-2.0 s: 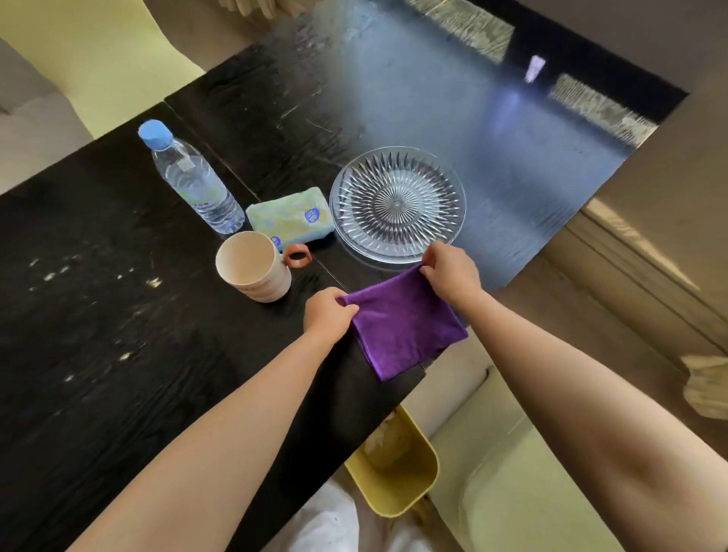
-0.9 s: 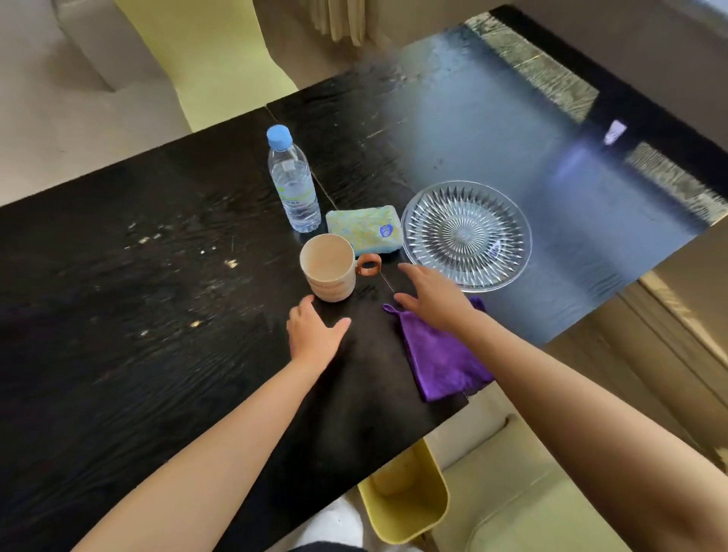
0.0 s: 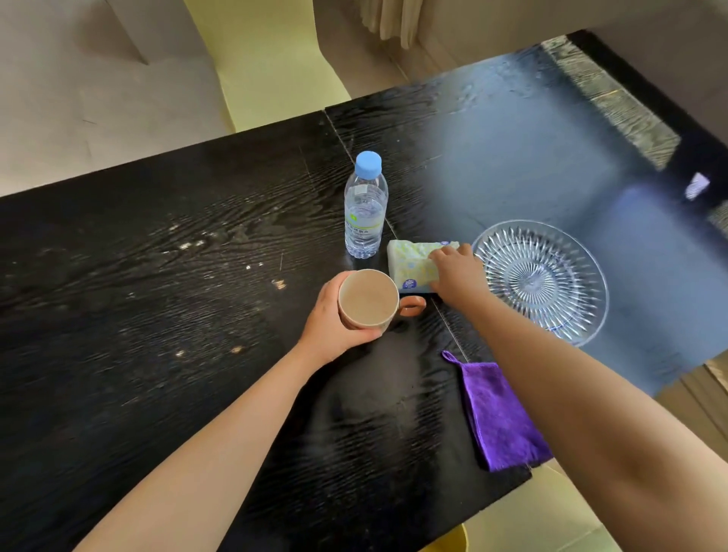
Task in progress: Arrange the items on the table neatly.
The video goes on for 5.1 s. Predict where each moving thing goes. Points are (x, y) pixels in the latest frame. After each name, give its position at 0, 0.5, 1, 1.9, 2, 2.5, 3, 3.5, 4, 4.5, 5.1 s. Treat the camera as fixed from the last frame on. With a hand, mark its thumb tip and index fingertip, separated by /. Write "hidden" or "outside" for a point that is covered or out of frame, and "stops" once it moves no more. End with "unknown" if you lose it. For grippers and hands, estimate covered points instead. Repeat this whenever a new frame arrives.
cream mug with orange handle: (369, 302) (319, 328) (112, 517) outside outside outside outside outside outside (8, 446) (8, 446)
green tissue pack: (421, 265) (403, 280) (264, 410) outside outside outside outside outside outside outside outside
left hand: (381, 333)/(355, 273) (344, 366)/(299, 300) outside/(35, 500) outside outside outside outside outside outside outside (70, 347)/(98, 313)
right hand: (437, 280)/(437, 258) (417, 291)/(427, 272) (301, 378)/(313, 347) outside outside outside outside (27, 412)/(45, 420) (31, 440)/(27, 460) (43, 453)/(61, 421) (196, 332)/(244, 299)

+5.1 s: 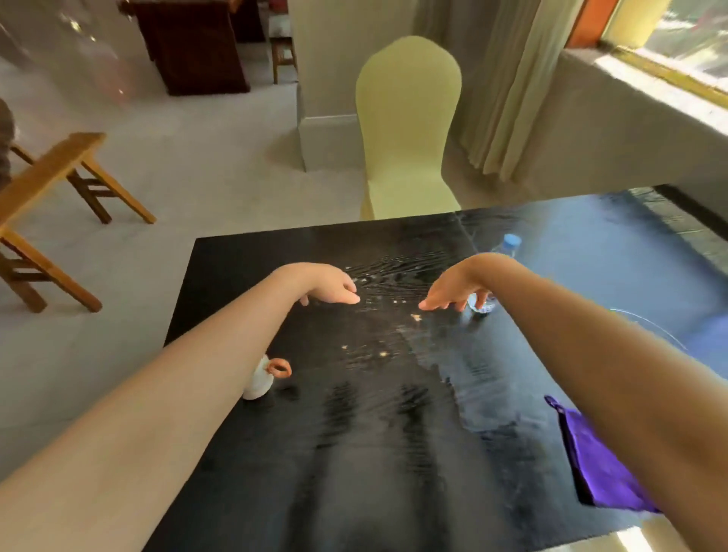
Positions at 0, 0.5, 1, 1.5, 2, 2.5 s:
water bottle with blue cap: (494, 277) (494, 277) (487, 274) (506, 291) (511, 306) (471, 291)
clear glass plate: (648, 330) (648, 330) (648, 330) (622, 357) (618, 353) (565, 325)
left hand: (358, 296)/(357, 289) (530, 310)/(518, 307) (519, 282)/(488, 252) (538, 293)/(514, 264) (544, 310)/(518, 280) (500, 289)/(473, 266)
right hand: (418, 304)/(429, 301) (592, 332)/(603, 335) (644, 402)/(654, 406) (651, 409)/(638, 404) (647, 398)/(673, 414) (609, 370)/(612, 353)

